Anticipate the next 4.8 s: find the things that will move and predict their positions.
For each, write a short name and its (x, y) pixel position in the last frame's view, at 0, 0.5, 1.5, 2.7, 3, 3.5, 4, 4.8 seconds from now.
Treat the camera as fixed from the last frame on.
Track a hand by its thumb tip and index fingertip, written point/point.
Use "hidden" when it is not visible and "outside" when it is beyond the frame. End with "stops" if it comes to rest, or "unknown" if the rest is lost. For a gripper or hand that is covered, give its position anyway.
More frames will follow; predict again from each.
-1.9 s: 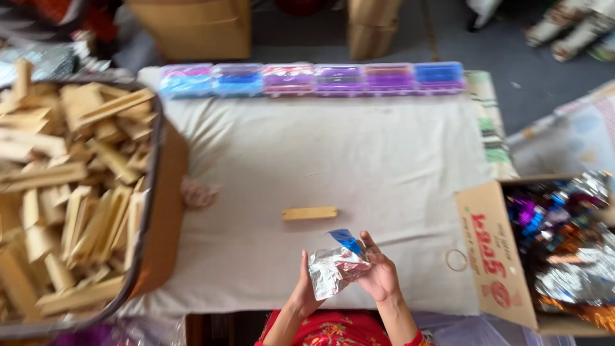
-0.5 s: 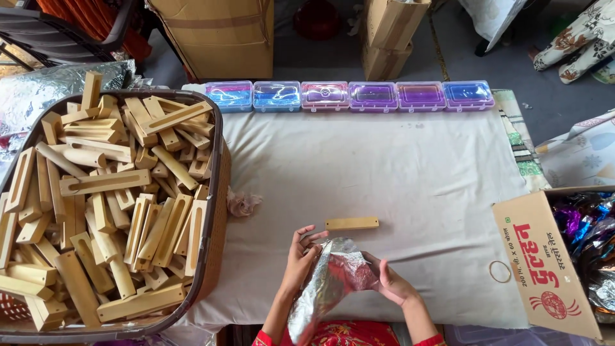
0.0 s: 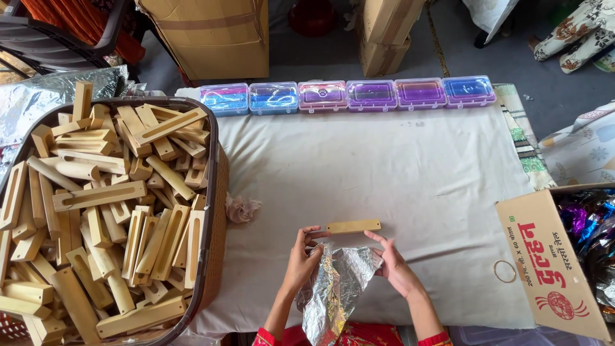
blue and silver foil sheet: (338, 284) (336, 262) (321, 260) (343, 244) (345, 245) (362, 254) (364, 251) (345, 240)
slotted wooden block: (354, 226) (354, 226) (350, 225) (346, 253) (343, 253) hidden hidden (343, 250)
left hand: (321, 246)/(318, 228) (312, 233)/(307, 227) (315, 266)/(309, 247) (325, 229)/(329, 218) (328, 213)/(320, 212) (357, 243)/(357, 232) (338, 255)/(339, 247) (330, 256)/(326, 251)
right hand: (389, 240)/(366, 232) (365, 227)/(358, 222) (358, 235)/(355, 220) (358, 260)/(353, 245) (355, 259)/(350, 244) (352, 257)/(353, 252) (350, 255)/(353, 251) (352, 252)/(350, 234)

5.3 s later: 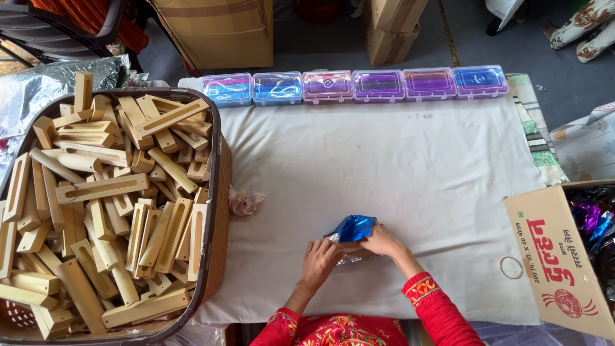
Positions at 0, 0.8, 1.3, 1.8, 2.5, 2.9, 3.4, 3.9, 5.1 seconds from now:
left hand: (341, 255)/(340, 248) (338, 260)/(337, 240) (332, 250)/(333, 248) (334, 238)/(334, 237) (340, 245)/(335, 237) (340, 245)/(338, 230) (339, 246)/(338, 231) (333, 252)/(330, 247) (336, 242)/(337, 232)
right hand: (361, 241)/(356, 232) (357, 234)/(357, 225) (366, 247)/(368, 235) (369, 236)/(369, 225) (364, 227)/(365, 226) (366, 225)/(369, 220) (363, 243)/(362, 228) (365, 243)/(364, 231) (366, 244)/(366, 225)

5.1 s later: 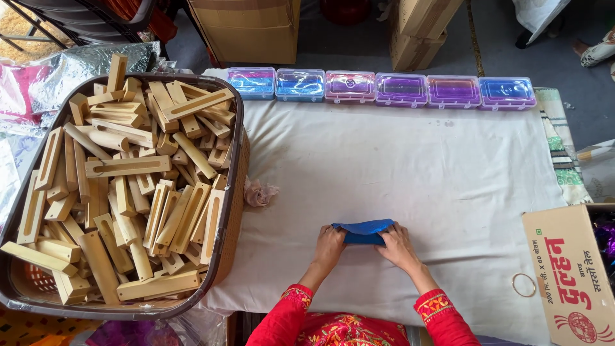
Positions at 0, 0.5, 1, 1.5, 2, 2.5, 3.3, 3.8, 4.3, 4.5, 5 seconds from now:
blue and silver foil sheet: (363, 232) (360, 236) (360, 235) (359, 236) (356, 239) (354, 240) (354, 232) (352, 232) stops
left hand: (345, 241)/(346, 231) (332, 238)/(328, 222) (338, 233)/(337, 226) (340, 237)/(344, 223) (334, 238)/(347, 229) (335, 245)/(345, 233) (335, 232)/(344, 227) (336, 241)/(340, 224) (332, 240)/(342, 226) (332, 237)/(341, 226) (331, 237)/(340, 221)
right hand: (375, 246)/(376, 227) (374, 248)/(376, 232) (371, 247)/(375, 232) (369, 245)/(384, 207) (381, 245)/(366, 229) (381, 244)/(367, 232) (373, 237)/(366, 225) (371, 233)/(365, 223) (365, 232)/(364, 225) (361, 233)/(363, 224) (360, 236)/(360, 220)

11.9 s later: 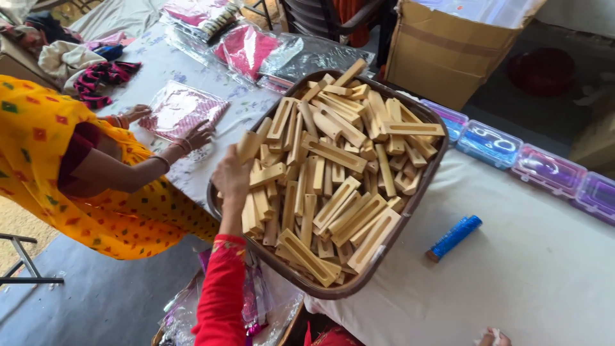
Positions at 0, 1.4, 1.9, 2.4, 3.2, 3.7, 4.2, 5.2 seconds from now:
slotted wooden block: (247, 148) outside outside outside outside outside outside (489, 344)
slotted wooden block: hidden (481, 311) (479, 303) (509, 292) stops
crumpled pink cloth: (492, 338) outside (470, 316) outside (481, 345) (487, 337) (500, 343) outside
left hand: (254, 161)/(239, 149) outside/(421, 335) outside/(445, 345) (468, 344)/(468, 327) (466, 336)/(464, 328) (463, 332)/(463, 329) (467, 333)/(465, 332) (461, 329)/(459, 328)
right hand: (490, 329)/(488, 328) (491, 336)/(513, 338) (458, 313)/(472, 297) outside outside/(486, 338) outside/(480, 334) outside/(491, 341) outside/(515, 340)

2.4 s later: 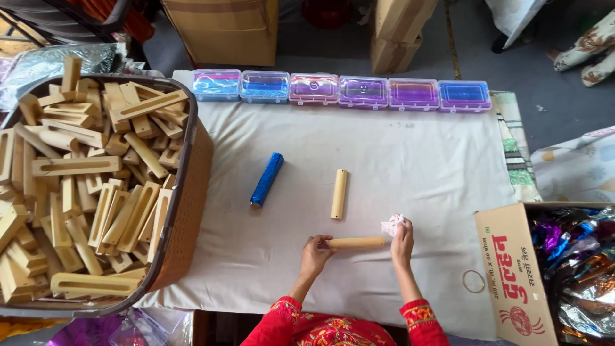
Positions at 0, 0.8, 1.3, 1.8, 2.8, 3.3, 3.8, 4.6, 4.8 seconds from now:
slotted wooden block: (355, 243) (359, 238) (359, 239) (360, 239) (351, 241) (352, 242) (338, 245) (344, 240) (347, 239)
crumpled pink cloth: (392, 226) (340, 247) (341, 238) (349, 237) (369, 234) (381, 237) (332, 254) (348, 245) (364, 233)
left hand: (335, 251)/(331, 239) (334, 246)/(334, 241) (331, 244)/(334, 242) (332, 244)/(334, 243) (327, 243)/(329, 243) (324, 241)/(329, 243) (317, 236)/(328, 241) (318, 237)/(330, 234) (322, 240)/(332, 236)
right hand: (401, 222)/(399, 215) (349, 254)/(340, 239) (338, 252)/(336, 239) (354, 251)/(342, 240) (367, 247)/(362, 228) (384, 245)/(378, 226) (349, 261)/(336, 245) (349, 250)/(338, 235) (368, 243)/(357, 225)

